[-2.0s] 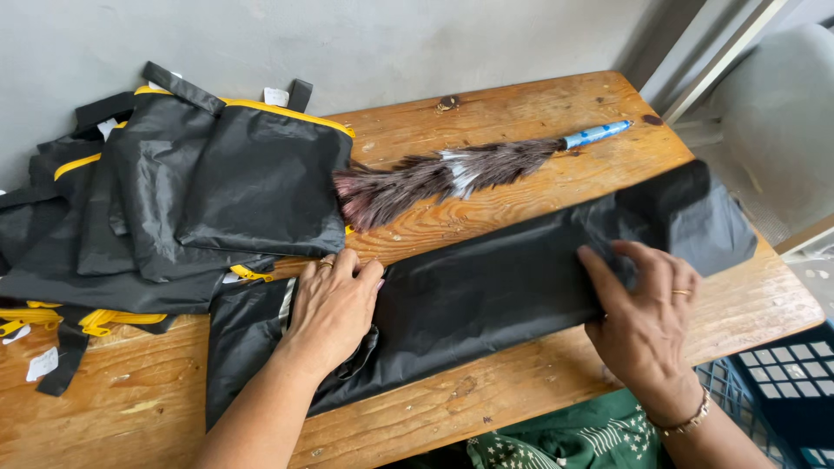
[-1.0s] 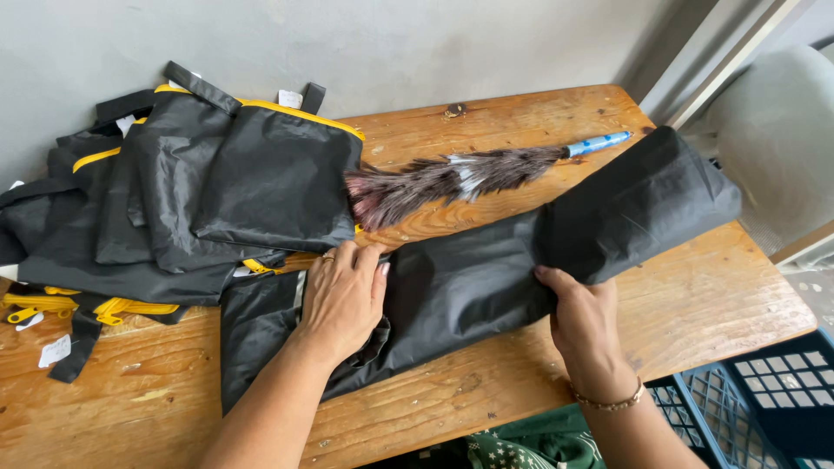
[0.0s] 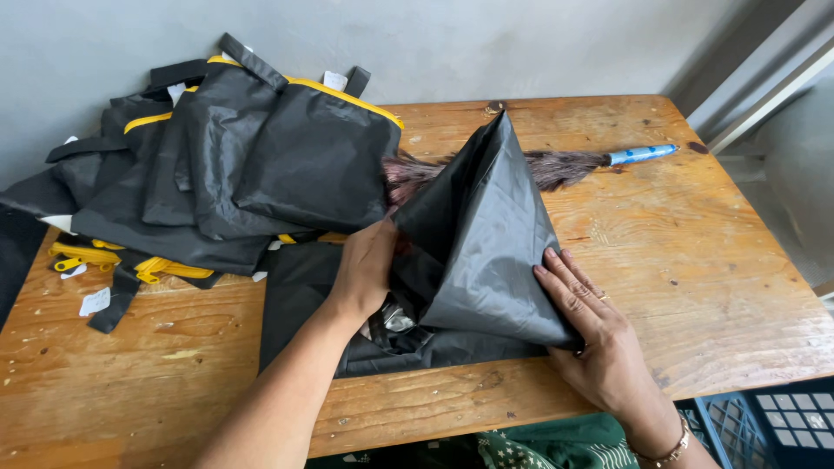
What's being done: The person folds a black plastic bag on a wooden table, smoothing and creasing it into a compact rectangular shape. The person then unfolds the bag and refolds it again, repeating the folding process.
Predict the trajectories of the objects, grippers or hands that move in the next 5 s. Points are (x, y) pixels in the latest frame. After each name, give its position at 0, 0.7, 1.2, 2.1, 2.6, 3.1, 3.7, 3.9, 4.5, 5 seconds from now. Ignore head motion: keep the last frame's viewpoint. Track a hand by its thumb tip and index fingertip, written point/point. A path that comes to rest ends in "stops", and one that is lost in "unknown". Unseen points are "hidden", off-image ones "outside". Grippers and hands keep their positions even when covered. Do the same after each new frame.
black plastic bag: (463, 267) (456, 282) (447, 282) (460, 304) (468, 320) (462, 315) (484, 317) (483, 314) (475, 318) (471, 323)
left hand: (390, 220)/(381, 254) (370, 188)/(442, 207) (409, 225)/(443, 225) (436, 279)/(452, 241) (447, 277)/(453, 248) (444, 238)/(444, 220) (376, 233)/(349, 232) (370, 267)/(370, 275) (383, 222)/(398, 271) (415, 239)/(423, 277)
right hand: (563, 341)/(538, 272) (541, 352)/(519, 300) (454, 401)/(475, 256) (456, 284)/(439, 260) (474, 310)/(463, 301) (433, 288)/(432, 244) (469, 294)/(476, 273) (470, 290)/(478, 269) (441, 268)/(455, 259) (427, 273)/(444, 264)

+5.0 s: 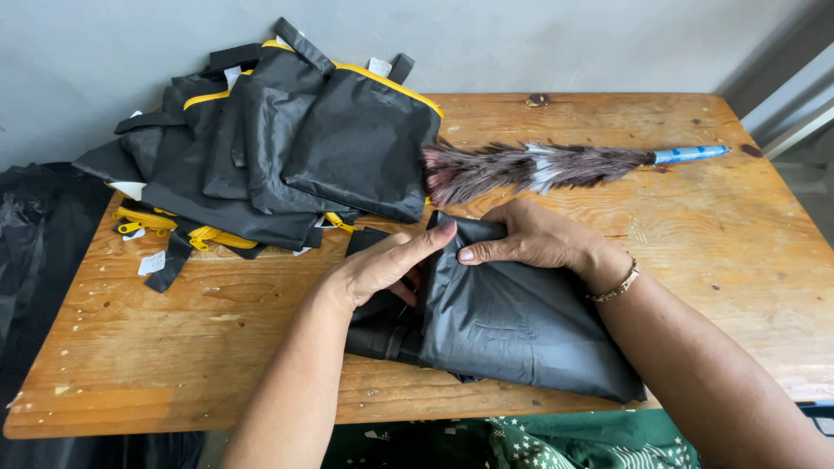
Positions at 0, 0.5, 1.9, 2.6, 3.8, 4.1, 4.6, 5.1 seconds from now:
black plastic bag: (502, 310) (522, 292) (512, 323) (505, 323) (509, 309) (508, 318) (508, 321) (505, 311)
left hand: (454, 222)/(457, 262) (456, 296)/(468, 297) (453, 260)/(464, 263) (463, 252)/(460, 234) (438, 190)/(496, 237) (482, 222)/(477, 226) (459, 247)/(477, 231) (455, 240)/(462, 237)
right hand: (460, 258)/(477, 252) (582, 205)/(559, 207) (494, 299)/(498, 280) (483, 298)/(484, 278) (487, 261)/(498, 240) (469, 280)/(475, 253) (471, 291)/(491, 233) (487, 312)/(511, 238)

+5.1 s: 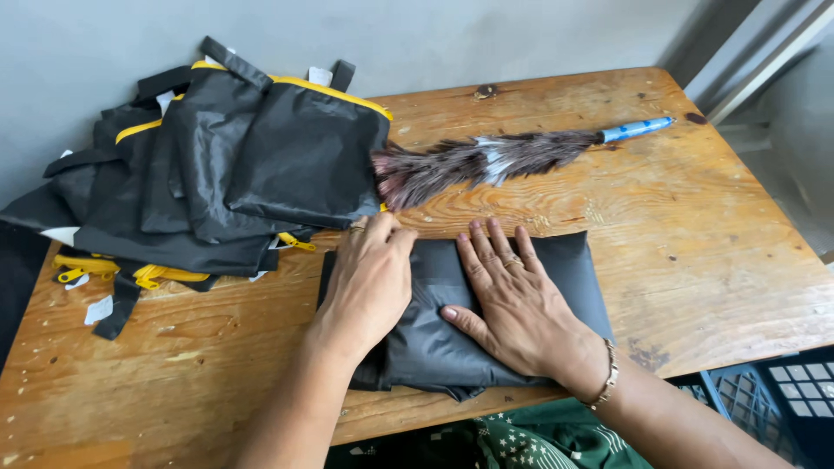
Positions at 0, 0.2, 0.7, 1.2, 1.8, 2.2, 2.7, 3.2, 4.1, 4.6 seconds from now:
left hand: (404, 248)/(412, 243) (493, 275)/(472, 247) (504, 307)/(458, 236) (487, 294)/(458, 243) (483, 299)/(467, 245) (474, 296)/(469, 244) (477, 311)/(465, 242) (486, 308)/(463, 242) (492, 309)/(470, 242) (497, 308)/(474, 243)
right hand: (445, 315)/(460, 238) (456, 312)/(450, 247) (450, 311)/(454, 240) (455, 349)/(458, 255) (469, 348)/(449, 322) (491, 364)/(452, 328) (468, 313)/(487, 242) (496, 280)/(516, 225) (524, 234)/(552, 253) (545, 221)/(554, 241)

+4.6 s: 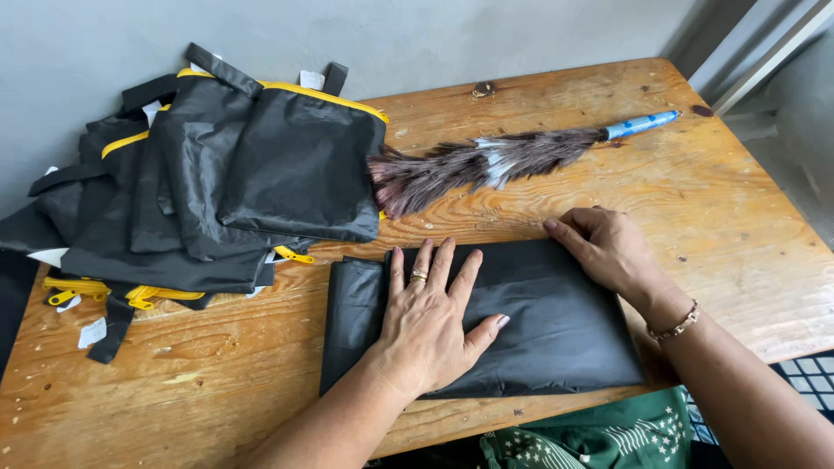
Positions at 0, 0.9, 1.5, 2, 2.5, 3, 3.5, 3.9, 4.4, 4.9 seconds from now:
black plastic bag: (482, 319) (498, 307) (502, 303) (504, 303) (503, 305) (507, 304) (507, 301) (503, 297) (509, 287) (507, 288)
left hand: (503, 318)/(477, 251) (462, 287)/(466, 249) (404, 274)/(408, 246) (402, 276)/(404, 287) (463, 268)/(443, 225) (525, 318)/(467, 241) (522, 312)/(466, 248) (521, 301)/(464, 239) (535, 257)/(483, 219) (513, 262)/(483, 206)
right hand: (551, 224)/(559, 243) (482, 310)/(481, 244) (473, 326)/(472, 247) (466, 349)/(467, 253) (462, 347)/(469, 255) (474, 337)/(473, 255) (484, 315)/(489, 246) (483, 306)/(483, 239) (495, 294)/(492, 218) (508, 230)/(535, 171)

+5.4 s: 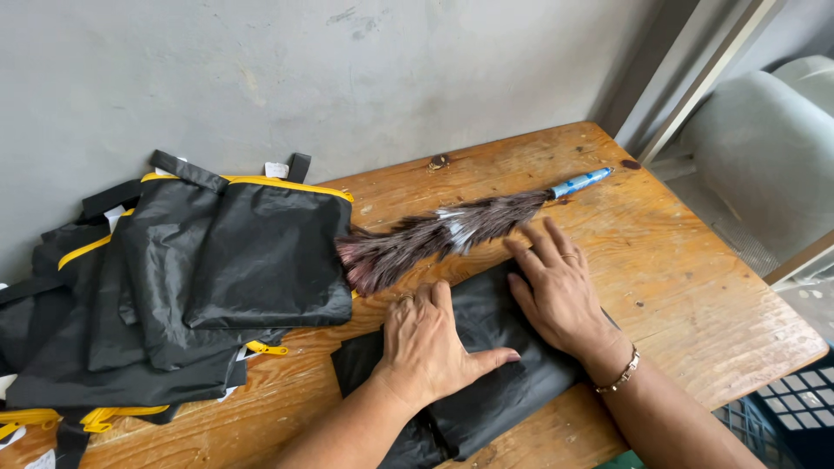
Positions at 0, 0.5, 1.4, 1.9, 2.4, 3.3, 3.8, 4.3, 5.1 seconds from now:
left hand: (519, 357)/(445, 295) (521, 369)/(441, 264) (543, 417)/(456, 298) (542, 418)/(455, 290) (540, 419)/(461, 302) (540, 420)/(458, 301) (534, 410)/(461, 303) (504, 387)/(474, 300) (538, 412)/(455, 304)
right hand: (511, 279)/(506, 241) (454, 283)/(472, 291) (462, 298)/(461, 296) (453, 290)/(473, 294) (473, 328)/(473, 265) (506, 315)/(512, 253) (472, 355)/(467, 291) (454, 393)/(454, 311) (483, 347)/(471, 292)

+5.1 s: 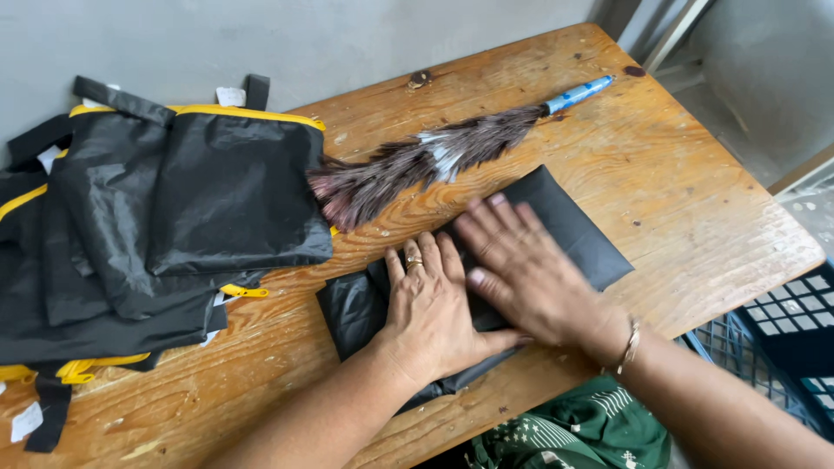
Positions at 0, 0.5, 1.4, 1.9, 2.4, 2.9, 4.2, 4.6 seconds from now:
black plastic bag: (476, 287) (476, 285) (483, 293) (481, 307) (485, 281) (497, 286) (466, 293) (474, 296)
left hand: (528, 337)/(441, 234) (531, 334)/(445, 231) (527, 345)/(444, 223) (466, 325)/(407, 288) (474, 309)/(422, 279) (471, 304)/(442, 292) (437, 270)/(408, 264) (434, 263)/(468, 257)
right hand: (471, 277)/(458, 220) (458, 270)/(452, 206) (502, 273)/(468, 231) (509, 295)/(515, 257) (519, 284)/(512, 228) (531, 267)/(530, 235) (455, 343)/(452, 296) (468, 401)/(459, 322)

